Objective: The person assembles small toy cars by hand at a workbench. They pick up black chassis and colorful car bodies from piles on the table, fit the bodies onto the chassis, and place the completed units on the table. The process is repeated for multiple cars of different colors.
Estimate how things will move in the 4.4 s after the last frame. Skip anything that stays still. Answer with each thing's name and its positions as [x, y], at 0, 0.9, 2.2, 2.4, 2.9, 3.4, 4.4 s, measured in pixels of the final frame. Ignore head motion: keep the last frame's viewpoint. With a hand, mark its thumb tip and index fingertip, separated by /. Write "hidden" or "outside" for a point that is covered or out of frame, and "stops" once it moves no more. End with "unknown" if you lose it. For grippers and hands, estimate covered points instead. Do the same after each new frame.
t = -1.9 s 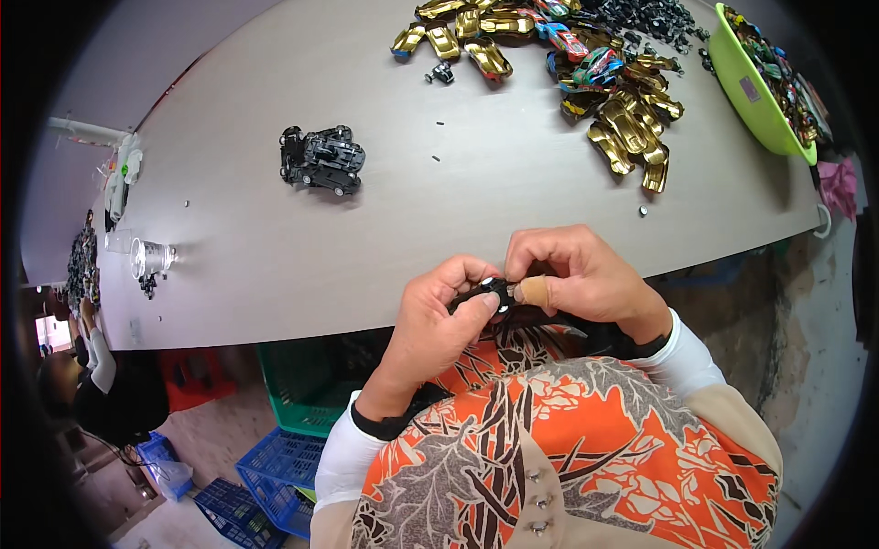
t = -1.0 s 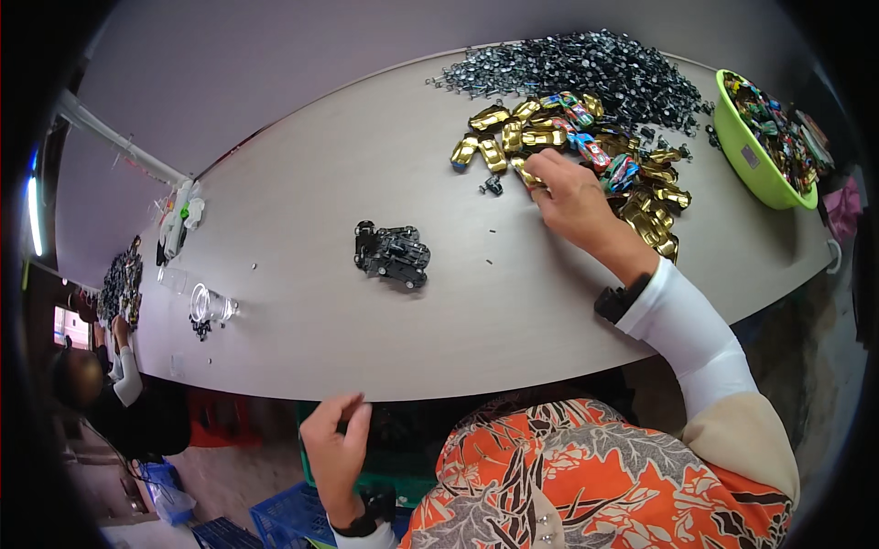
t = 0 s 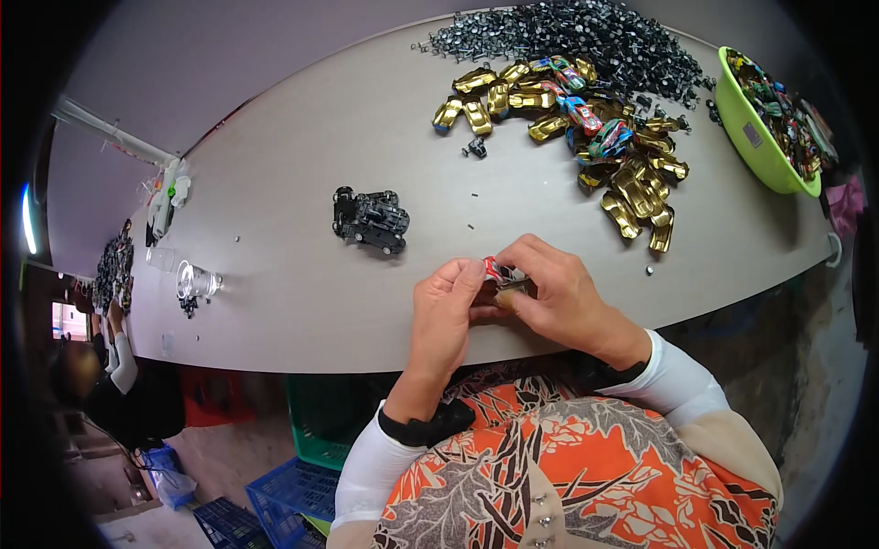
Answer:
red and white car body with gold interior: [500, 274] [518, 271] [503, 295] [493, 309] [512, 293] [516, 290] [513, 223]
black toy car chassis: hidden [444, 268] [429, 319] [466, 320] [448, 307] [399, 306] [414, 303]
left hand: [476, 259]/[493, 273] [431, 263]/[425, 265] [430, 331]/[428, 300] [462, 328]/[467, 291] [459, 325]/[436, 273] [414, 323]/[380, 269] [413, 316]/[400, 278]
right hand: [512, 292]/[503, 266] [529, 300]/[521, 275] [520, 319]/[514, 291] [508, 332]/[499, 302] [522, 317]/[515, 292] [528, 311]/[526, 289] [496, 141]/[490, 136]

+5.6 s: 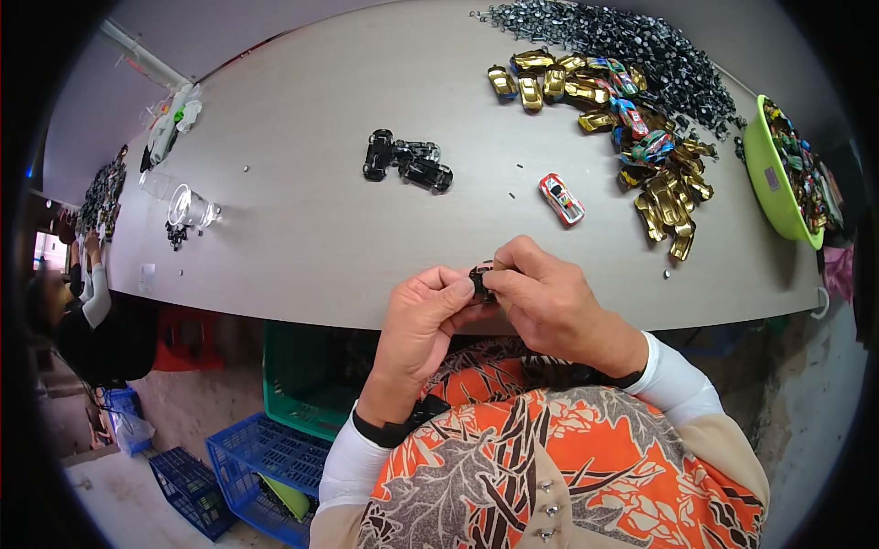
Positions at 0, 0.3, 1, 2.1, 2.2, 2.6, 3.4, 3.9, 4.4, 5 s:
black toy car chassis: [481, 284] [488, 292] [498, 303] [507, 316] [508, 313] [510, 303] [456, 274] [445, 261] [469, 248] [447, 243]
small metal hand tool: hidden hidden hidden [542, 299] [542, 296] [543, 279] [532, 261] [544, 265] [567, 253] hidden
left hand: [464, 279]/[469, 285] [476, 292]/[485, 297] [489, 310]/[466, 303] [501, 324]/[501, 305] [500, 322]/[501, 305] [487, 299]/[493, 294] [455, 294]/[442, 258] [439, 272]/[429, 254] [455, 260]/[447, 231] [442, 258]/[437, 236]
right hand: [500, 293]/[496, 281] [501, 306]/[514, 301] [536, 290]/[523, 271] [531, 310]/[530, 285] [533, 308]/[531, 282] [534, 293]/[531, 266] [531, 274]/[532, 253] [544, 271]/[547, 263] [560, 261]/[562, 244] [562, 210]/[569, 195]

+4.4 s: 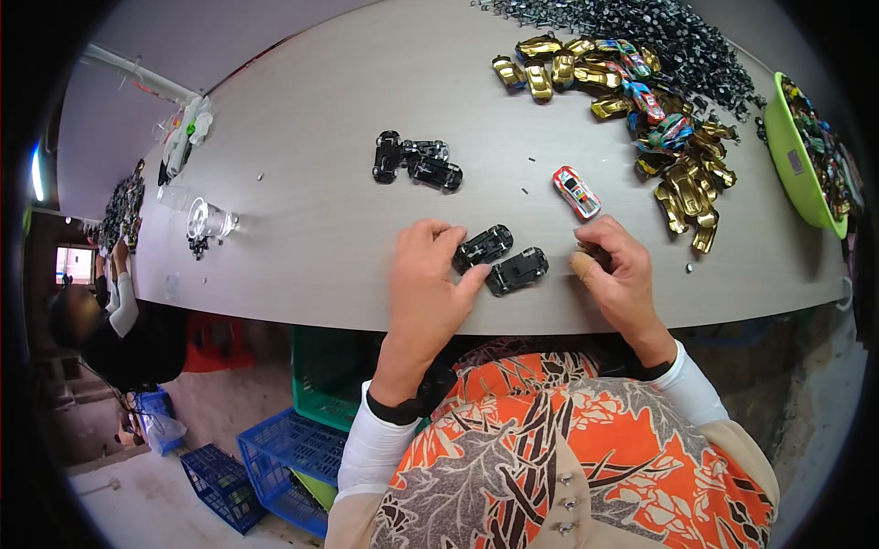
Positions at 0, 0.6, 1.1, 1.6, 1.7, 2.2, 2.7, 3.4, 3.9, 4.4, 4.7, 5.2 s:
red and white car body with gold interior: [575, 194] [573, 192] [541, 256] [577, 272] [578, 274] [574, 271] [549, 275] [542, 275] [551, 281] [556, 292] [566, 289] [538, 289]
black toy car chassis: [483, 247] [461, 242] [522, 257] [523, 275] [520, 275] [523, 277] [532, 279] [533, 276] [540, 280] [547, 291] [556, 287] [532, 295]
small metal hand tool: [584, 248] hidden hidden hidden hidden hidden hidden hidden hidden hidden hidden [585, 278]
left hand: [469, 260]/[459, 230] [457, 257]/[451, 236] [534, 283]/[525, 229] [522, 289]/[527, 248] [516, 289]/[520, 253] [520, 293]/[516, 235] [544, 306]/[539, 251] [534, 288]/[540, 251] [544, 297]/[543, 261] [544, 310]/[545, 293] [548, 314]/[553, 293] [549, 308]/[555, 281]
right hand: [577, 256]/[579, 239] [579, 203]/[584, 187] [548, 272]/[544, 251] [595, 264]/[568, 242] [594, 270]/[573, 241] [570, 291]/[577, 251] [562, 298]/[559, 266] [549, 304]/[547, 277] [556, 287]/[562, 283] [557, 293]/[563, 289] [565, 290]/[563, 279] [588, 287]/[587, 280]

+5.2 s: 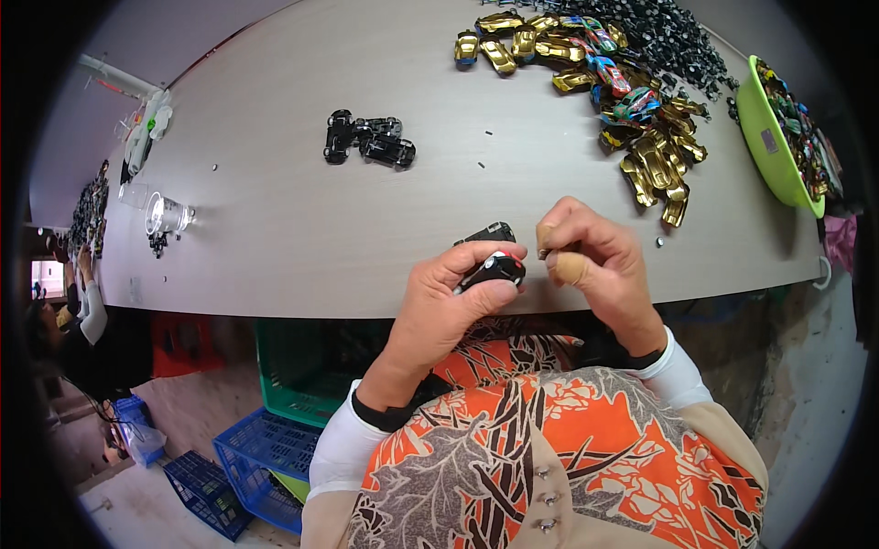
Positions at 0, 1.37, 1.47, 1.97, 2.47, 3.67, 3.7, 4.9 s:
red and white car body with gold interior: [497, 266] [483, 273] [477, 279] [492, 303] [478, 332] hidden hidden hidden
black toy car chassis: [492, 273] [479, 275] [474, 281] [489, 311] [476, 339] hidden hidden hidden
black toy car chassis: [486, 240] [486, 240] [486, 240] [486, 240] [486, 240] [474, 250] [475, 251] [472, 266]
yellow car body with gold interior: [637, 180] [637, 180] [637, 180] [637, 180] [637, 180] [574, 187] [575, 186] [530, 221]
small metal hand tool: [548, 253] [516, 301] [528, 286] [522, 310] hidden hidden hidden hidden
left hand: [511, 286]/[516, 258] [492, 272]/[485, 249] [484, 267]/[490, 255] [504, 319]/[509, 310] [485, 349]/[484, 333] [462, 250]/[467, 221] [460, 251]/[469, 224] [451, 248]/[460, 213]
right hand: [551, 262]/[550, 254] [525, 302]/[520, 297] [535, 296]/[532, 290] [526, 316]/[530, 305] [497, 343]/[492, 331] [590, 196]/[597, 179] [594, 192]/[600, 175] [539, 234]/[548, 218]

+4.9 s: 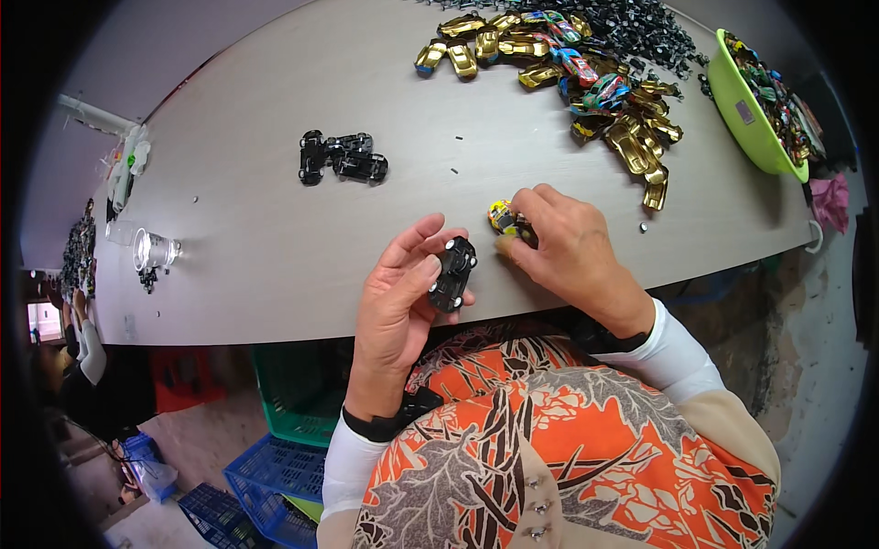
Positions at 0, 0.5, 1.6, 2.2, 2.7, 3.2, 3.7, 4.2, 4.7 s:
black toy car chassis: [452, 273] [454, 255] [466, 261] [476, 270] [478, 275] [483, 275] [486, 270] [477, 288] [494, 309]
yellow car body with gold interior: [510, 221] [488, 238] [509, 241] [518, 251] [493, 267] [490, 270] [492, 267] [489, 283] [496, 307]
small metal hand tool: hidden hidden hidden hidden hidden hidden hidden [523, 269] [512, 306]
left hand: [431, 256]/[438, 221] [461, 277]/[456, 230] [449, 262]/[451, 225] [460, 277]/[457, 231] [478, 286]/[471, 241] [485, 293]/[480, 246] [487, 285]/[484, 244] [506, 314]/[490, 272] [504, 326]/[495, 293]
right hand: [520, 233]/[527, 216] [507, 255]/[498, 231] [514, 264]/[508, 222] [521, 272]/[517, 236] [513, 288]/[500, 254] [509, 291]/[494, 262] [495, 286]/[493, 256] [529, 276]/[526, 271] [518, 307]/[511, 298]

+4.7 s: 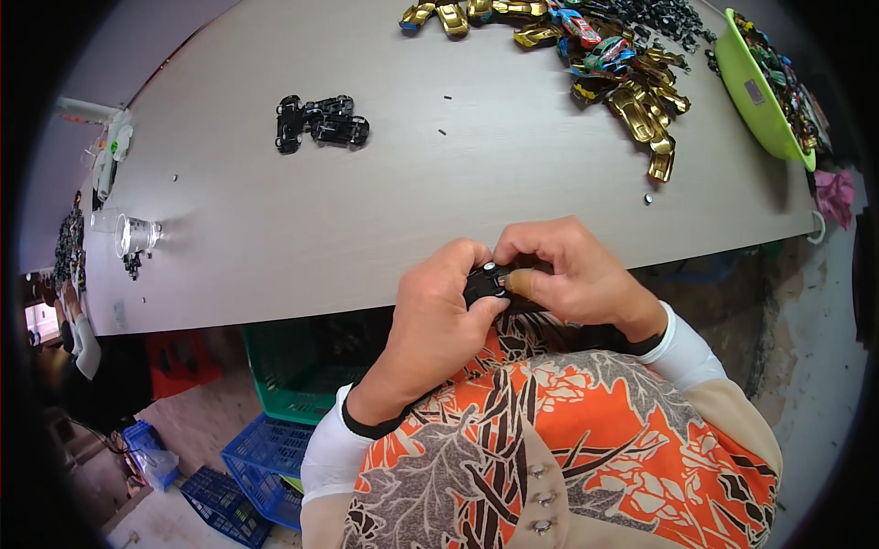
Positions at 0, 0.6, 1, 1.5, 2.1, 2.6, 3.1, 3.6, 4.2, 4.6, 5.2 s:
black toy car chassis: [485, 284] [464, 255] [464, 268] [468, 281] [457, 289] [453, 302] [323, 355] hidden hidden hidden hidden
yellow car body with gold interior: [488, 281] [468, 253] [465, 265] [470, 278] [458, 286] [455, 299] [323, 354] hidden hidden hidden hidden
gold car body: hidden hidden hidden hidden hidden hidden hidden [535, 100] [511, 113] stops
gold car body with dark exterior: hidden hidden hidden hidden hidden hidden hidden [518, 150] [516, 182] [493, 199] [493, 218]
gold car body with colorful exterior: hidden hidden hidden hidden hidden hidden hidden [512, 110] [575, 119] [609, 97] [609, 97]
small metal hand tool: [505, 280] [518, 248] [526, 249] [506, 278] [490, 287] hidden hidden hidden hidden hidden hidden
left hand: [496, 302]/[487, 266] [465, 262]/[454, 218] [475, 262]/[466, 214] [490, 293]/[494, 269] [481, 300]/[478, 284] [469, 309]/[458, 295] [332, 367]/[321, 343] [473, 173]/[485, 167] [518, 181]/[497, 144] [490, 198]/[484, 158] [475, 218]/[473, 182]
right hand: [512, 281]/[504, 272] [522, 253]/[507, 237] [537, 260]/[539, 256] [514, 286]/[513, 274] [495, 286]/[488, 274] [486, 296]/[470, 287] [593, 109]/[589, 101] [550, 139]/[557, 130] [540, 202]/[544, 178] [582, 152]/[587, 139] [500, 217]/[501, 186]

